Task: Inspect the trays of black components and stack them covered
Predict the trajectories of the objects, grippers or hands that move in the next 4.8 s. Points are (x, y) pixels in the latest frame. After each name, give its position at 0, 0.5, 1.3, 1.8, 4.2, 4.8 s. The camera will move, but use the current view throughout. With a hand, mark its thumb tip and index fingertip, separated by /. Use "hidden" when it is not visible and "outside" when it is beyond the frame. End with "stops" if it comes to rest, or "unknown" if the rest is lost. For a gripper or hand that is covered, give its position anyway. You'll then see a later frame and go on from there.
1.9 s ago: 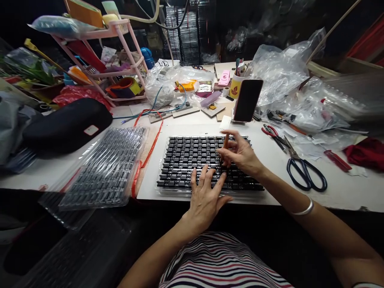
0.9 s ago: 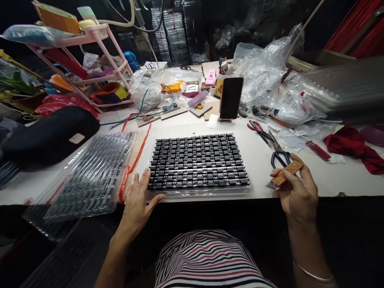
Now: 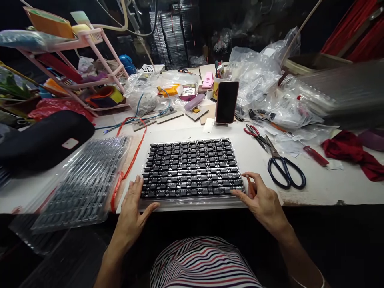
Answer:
orange-handled blade tool: (251, 189) (261, 163) (228, 153) (266, 160) hidden (254, 187)
left hand: (157, 200)/(142, 177) (198, 204)/(191, 179) (241, 199)/(237, 177) (199, 196)/(195, 170) (147, 204)/(124, 181) (143, 202)/(123, 180)
right hand: (234, 189)/(244, 177) (256, 157)/(249, 147) (220, 156)/(220, 146) (269, 153)/(271, 141) unknown

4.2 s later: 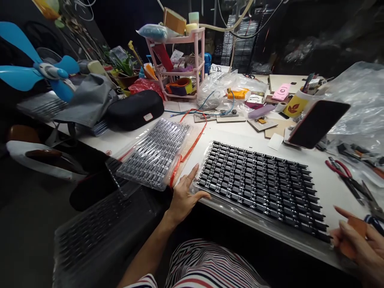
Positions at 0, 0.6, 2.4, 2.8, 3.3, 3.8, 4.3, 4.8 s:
orange-handled blade tool: hidden (354, 240) (371, 215) (351, 209) stops
tray of black components: (258, 184) (260, 185) (260, 183) (260, 183) (260, 183) (259, 185) (248, 180) (249, 177)
clear ribbed plastic lid: (147, 156) (147, 156) (142, 154) (127, 151) (258, 178) (259, 182) (249, 178) (248, 175)
left hand: (210, 194)/(197, 164) (211, 191)/(198, 163) (114, 179)/(117, 185) (113, 182)/(110, 178) (192, 162)/(191, 154) (205, 161)/(205, 156) (210, 159)/(209, 155) (216, 155)/(211, 153)

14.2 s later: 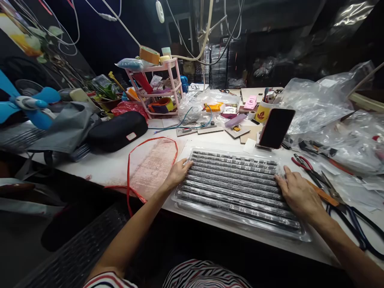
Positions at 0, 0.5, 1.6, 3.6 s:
clear ribbed plastic lid: (235, 186) (237, 184) (288, 126) (273, 114)
left hand: (193, 161)/(194, 159) (192, 167)/(189, 158) (213, 149)/(216, 150) (253, 157)/(252, 159)
right hand: (277, 176)/(284, 168) (282, 175)/(287, 165) (345, 167)/(341, 158) (361, 165)/(355, 156)

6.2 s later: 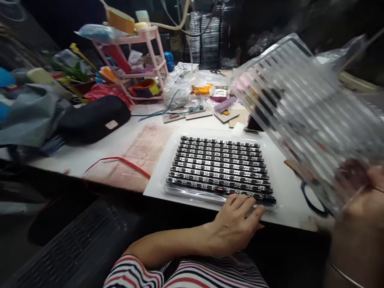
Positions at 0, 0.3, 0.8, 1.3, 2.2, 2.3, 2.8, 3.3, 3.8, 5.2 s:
tray of black components: (220, 168) (219, 166) (222, 167) (220, 174) (221, 172) (221, 171) (217, 170) (218, 166) (215, 169) (219, 122)
clear ribbed plastic lid: (312, 120) (315, 113) (330, 117) (263, 143) (223, 170) (222, 169) (217, 168) (219, 164) (216, 168) (219, 120)
left hand: (265, 226)/(265, 209) (282, 232)/(286, 213) (250, 220)/(255, 205) (215, 215)/(225, 207) (172, 155)/(176, 148) (174, 157)/(177, 149) (176, 159)/(177, 147) (175, 159)/(180, 147) (175, 162)/(178, 146) (161, 111)/(167, 118)
right hand: (373, 171)/(375, 165) outside outside (327, 166)/(329, 158) (267, 152)/(269, 147) (269, 152)/(270, 146) (269, 157)/(258, 150) (276, 157)/(268, 150) (271, 171)/(258, 154) (276, 120)/(269, 122)

